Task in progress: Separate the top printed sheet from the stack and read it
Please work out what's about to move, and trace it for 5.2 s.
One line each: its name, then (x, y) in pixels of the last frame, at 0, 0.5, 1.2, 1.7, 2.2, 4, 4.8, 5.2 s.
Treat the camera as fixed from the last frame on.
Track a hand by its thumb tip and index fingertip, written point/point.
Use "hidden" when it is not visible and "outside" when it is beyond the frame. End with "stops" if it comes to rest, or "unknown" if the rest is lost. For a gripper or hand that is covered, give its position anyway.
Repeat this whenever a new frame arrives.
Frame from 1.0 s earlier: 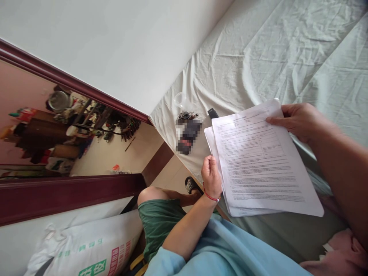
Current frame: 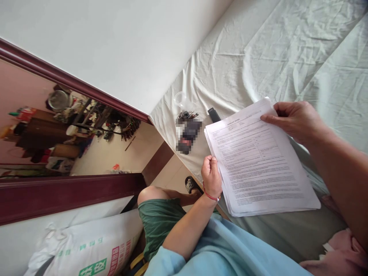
stack of printed white paper sheets: (256, 159) (256, 161) (258, 162) (258, 162) (257, 162) (256, 163) (240, 161) (240, 165)
left hand: (213, 156)/(217, 160) (212, 156)/(216, 162) (213, 156)/(217, 161) (214, 156)/(217, 161) (214, 156)/(217, 161) (212, 158)/(217, 165) (203, 156)/(206, 154) (208, 156)/(213, 154)

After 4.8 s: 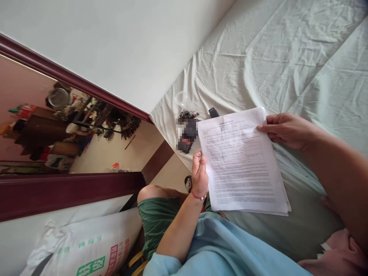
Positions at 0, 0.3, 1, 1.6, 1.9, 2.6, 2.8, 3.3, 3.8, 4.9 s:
stack of printed white paper sheets: (240, 161) (240, 165) (258, 176) (262, 185) (265, 188) (267, 191) stops
left hand: (203, 155)/(206, 154) (208, 155)/(213, 154) (224, 164)/(227, 169) (225, 164)/(228, 170) (227, 165)/(229, 171) (230, 167)/(231, 176) (230, 168)/(232, 168) (230, 169)/(234, 178) (230, 171)/(235, 176) (233, 172)/(233, 179)

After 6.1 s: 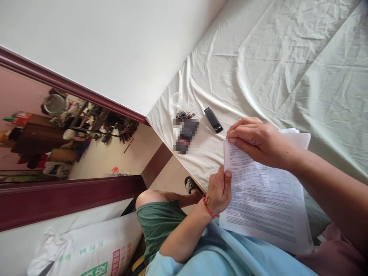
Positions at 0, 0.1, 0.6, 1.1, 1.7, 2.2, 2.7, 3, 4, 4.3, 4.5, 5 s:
stack of printed white paper sheets: (265, 188) (266, 188) (265, 188) (264, 189) (250, 187) (240, 179) (238, 176) (234, 173) (230, 170) (222, 156) (223, 148) (233, 143)
left hand: (229, 171)/(232, 177) (231, 172)/(233, 176) (230, 170)/(232, 175) (230, 171)/(233, 177) (216, 165)/(223, 169) (206, 157)/(216, 160) (207, 158)/(214, 159) (203, 156)/(210, 160) (197, 157)/(204, 163) unknown
right hand: (232, 139)/(225, 145) (231, 139)/(226, 147) (230, 144)/(219, 146) (230, 144)/(218, 144) (244, 136)/(244, 142) (254, 124)/(257, 133) (252, 125)/(247, 129) (248, 126)/(241, 130) (251, 120)/(252, 128) (241, 125)/(232, 130) (238, 134)/(234, 140) (241, 122)/(242, 127)

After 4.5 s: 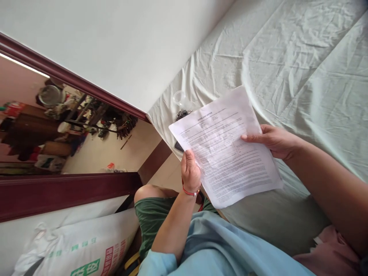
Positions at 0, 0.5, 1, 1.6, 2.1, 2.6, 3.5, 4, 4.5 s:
stack of printed white paper sheets: (225, 149) (235, 144) (253, 165) (260, 163) (264, 158) (266, 157) (268, 159) (266, 166) hidden
left hand: (186, 150)/(197, 143) (205, 152)/(213, 156) (218, 169)/(223, 174) (214, 129)/(210, 138) (217, 131)/(214, 132) (213, 121)/(213, 119) (216, 128)/(224, 124) (207, 134)/(208, 129) (213, 144)/(216, 152)
right hand: (241, 135)/(236, 141) (245, 124)/(245, 129) (248, 131)/(250, 139) (256, 129)/(259, 138) (263, 126)/(264, 133) (266, 125)/(268, 131) (266, 126)/(269, 133) (257, 134)/(263, 142) unknown

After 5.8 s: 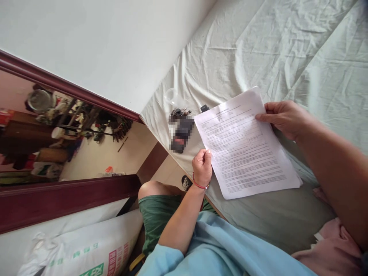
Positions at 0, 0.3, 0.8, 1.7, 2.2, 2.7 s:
left hand: (209, 150)/(208, 162) (208, 149)/(207, 162) (209, 150)/(208, 161) (209, 150)/(207, 162) (209, 149)/(207, 162) (194, 163)/(196, 166)

